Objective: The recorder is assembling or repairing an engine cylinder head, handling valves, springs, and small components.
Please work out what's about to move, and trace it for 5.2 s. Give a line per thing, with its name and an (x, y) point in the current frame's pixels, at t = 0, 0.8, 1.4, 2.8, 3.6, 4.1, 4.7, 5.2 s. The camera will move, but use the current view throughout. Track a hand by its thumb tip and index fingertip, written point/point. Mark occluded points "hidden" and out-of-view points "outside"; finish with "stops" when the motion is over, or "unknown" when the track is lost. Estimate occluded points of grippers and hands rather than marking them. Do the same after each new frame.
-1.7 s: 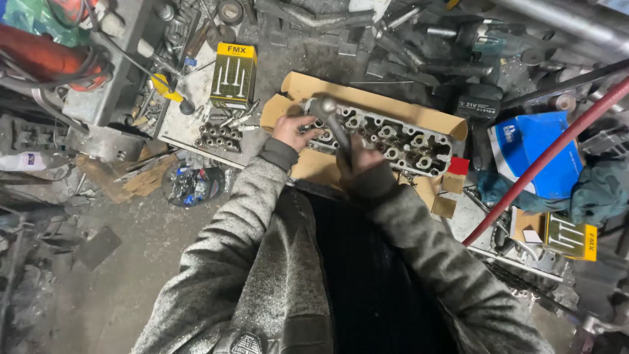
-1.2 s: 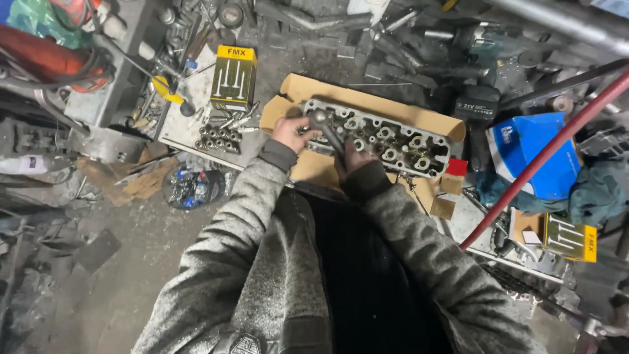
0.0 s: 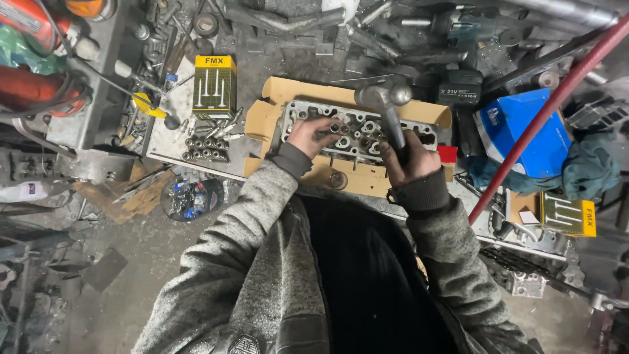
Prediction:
ball-peen hammer: (390, 118) (397, 132) (389, 125) (360, 141) (354, 142) (390, 135) (425, 137) (420, 161)
steel deep socket: (332, 129) (335, 132) (337, 133) (332, 133) (327, 134) (331, 120) (323, 104) (318, 137)
left hand: (340, 138)/(339, 120) (341, 141)/(340, 126) (341, 142)/(337, 126) (341, 140)/(335, 132) (338, 141)/(334, 130) (336, 132)/(331, 116) (331, 112)/(335, 103) (324, 141)/(324, 132)
right hand: (384, 146)/(396, 141) (386, 151)/(399, 143) (380, 151)/(393, 143) (356, 162)/(371, 154) (357, 166)/(368, 150) (385, 157)/(395, 156) (410, 159)/(414, 157) (408, 180)/(414, 182)

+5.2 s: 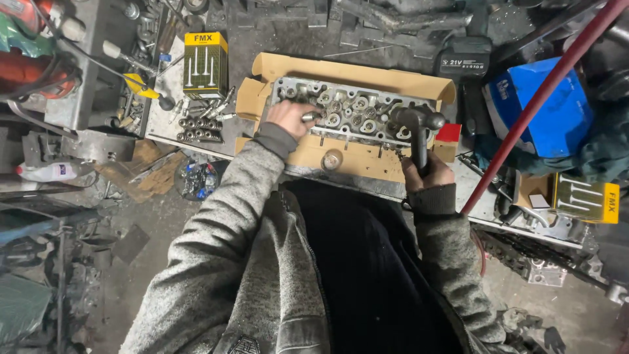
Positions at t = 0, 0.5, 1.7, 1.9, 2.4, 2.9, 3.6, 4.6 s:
ball-peen hammer: (419, 138) (432, 143) (419, 146) (401, 140) (383, 132) (378, 136) (392, 133) (389, 131)
steel deep socket: (311, 116) (312, 110) (360, 115) (359, 116) (355, 118) (350, 123) (363, 124) (359, 124)
left hand: (318, 120)/(317, 110) (315, 113)/(320, 103) (367, 124)/(370, 108) (365, 127)/(367, 113) (367, 131)/(365, 117) (363, 133)/(362, 120) (366, 137)/(361, 124) (361, 134)/(359, 120)
right hand: (406, 159)/(413, 161) (422, 164)/(425, 165) (406, 167)/(417, 171) (392, 162)/(403, 162) (377, 154)/(392, 157) (376, 158)/(390, 155) (386, 159)/(403, 155) (383, 157)/(401, 143)

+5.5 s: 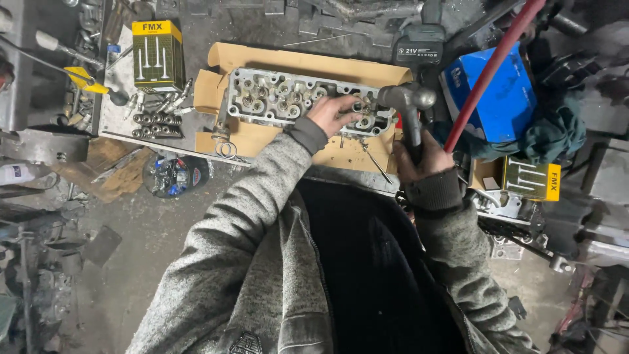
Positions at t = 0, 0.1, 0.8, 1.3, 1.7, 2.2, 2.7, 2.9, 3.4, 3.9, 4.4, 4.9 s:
ball-peen hammer: (410, 119) (405, 120) (372, 121) (367, 122) (372, 129) (367, 130) (370, 126) (368, 127) (413, 116) (395, 121) (367, 124) (367, 124)
steel deep socket: (355, 107) (356, 110) (358, 112) (358, 110) (364, 117) (360, 119) (360, 116) (356, 115) (321, 93) (255, 143) (261, 149) (264, 151)
left hand: (360, 117)/(359, 99) (361, 119)/(361, 104) (363, 122)/(362, 108) (362, 119)/(361, 105) (367, 125)/(365, 108) (366, 125)/(365, 112) (364, 123)/(362, 109) (363, 123)/(360, 109) (330, 103)/(330, 88) (267, 143)/(260, 131) (271, 151)/(268, 138) (271, 158)/(268, 142)
right hand: (396, 144)/(404, 142) (394, 143)/(403, 138) (385, 136)/(398, 132) (383, 139)/(398, 138) (383, 147)/(393, 149) (375, 148)/(387, 149) (378, 143)/(389, 142) (373, 145)/(383, 148) (402, 134)/(412, 132) (391, 135)/(401, 125) (357, 122)/(359, 116) (318, 125)/(327, 112)

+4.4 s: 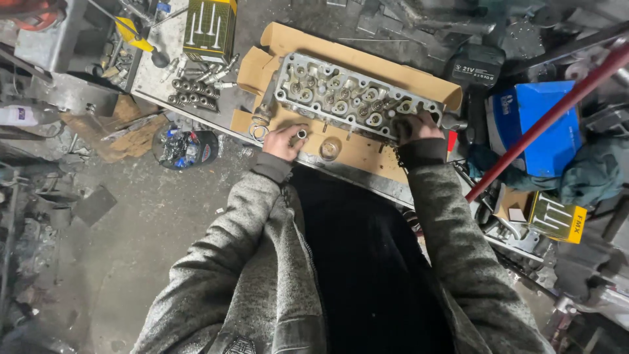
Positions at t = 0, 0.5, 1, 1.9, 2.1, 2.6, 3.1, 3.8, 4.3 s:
steel deep socket: (300, 136) (299, 137) (319, 123) stops
left hand: (306, 139)/(306, 126) (304, 146)/(304, 129) (287, 97)/(286, 83) (304, 88)/(303, 78) (305, 89)/(301, 84) (311, 91)/(306, 86) (321, 108)/(324, 101) (314, 100)/(316, 97) (311, 103)/(314, 99)
right hand: (400, 125)/(403, 119) (364, 121)/(374, 110) (363, 114)/(366, 112) (327, 106)/(329, 103) (331, 101)/(338, 95) (345, 98)/(346, 96) (378, 111)/(381, 103) (375, 105)/(379, 101) (404, 118)/(409, 114)

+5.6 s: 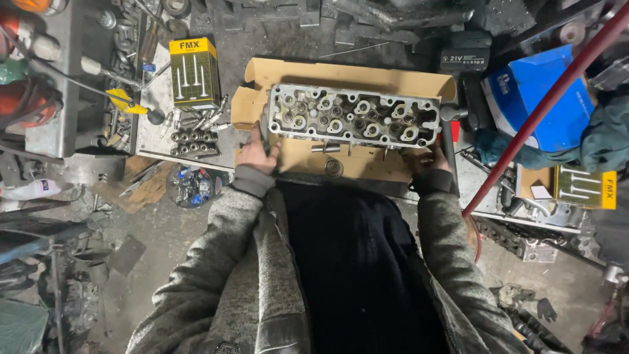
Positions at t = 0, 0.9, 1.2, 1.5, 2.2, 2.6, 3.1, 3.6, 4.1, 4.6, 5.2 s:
aluminium cylinder head: (354, 117) (354, 115) (355, 112) (351, 108) (346, 106) (344, 101) stops
left hand: (278, 145)/(254, 121) (279, 150)/(254, 123) (273, 149)/(256, 118) (266, 131)/(253, 109) (264, 78)/(242, 87) (254, 95)/(251, 91) (256, 89)/(253, 90) (258, 96)/(247, 86) (289, 131)/(235, 88) (288, 127)/(265, 95) (290, 126)/(266, 95)
right hand: (411, 157)/(427, 144) (428, 134)/(433, 114) (429, 131)/(432, 115) (432, 128)/(435, 114) (426, 129)/(428, 114) (406, 141)/(425, 111) (402, 135)/(426, 107) (396, 133)/(425, 108) (396, 136)/(430, 106) (389, 131)/(412, 100) (377, 124)/(387, 93)

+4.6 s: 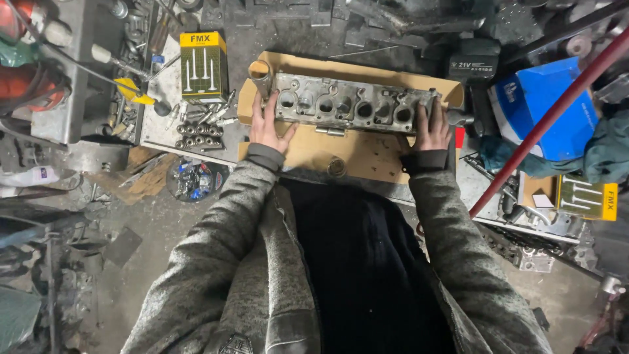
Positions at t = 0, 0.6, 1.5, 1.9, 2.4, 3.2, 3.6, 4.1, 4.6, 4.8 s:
steel deep socket: (330, 131) (330, 131) (330, 131) (330, 131) (329, 125) (333, 137) (303, 141) hidden hidden hidden
thin magnetic pickup rod: (423, 175) (423, 175) (423, 175) (423, 175) (420, 175) (416, 174) (411, 168) (404, 163) (394, 167) (395, 169)
small round jar: (336, 167) (336, 167) (336, 167) (336, 167) (336, 167) (336, 167) (336, 167) (335, 166) (329, 160) (325, 155)
left hand: (295, 125)/(274, 92) (297, 124)/(275, 92) (309, 135)/(286, 103) (326, 129)/(327, 94) (325, 147)/(331, 133) (314, 145)/(313, 135) (290, 154)/(285, 147) (338, 182)/(337, 154) (333, 173)/(327, 147) (329, 168)/(323, 143)
right hand: (396, 134)/(421, 103) (384, 127)/(397, 96) (363, 133)/(391, 99) (349, 122)/(349, 96) (379, 135)/(391, 123) (416, 184)/(424, 176) (413, 182)/(420, 175) (410, 175)/(414, 170) (400, 174)/(404, 168) (400, 177)/(405, 171)

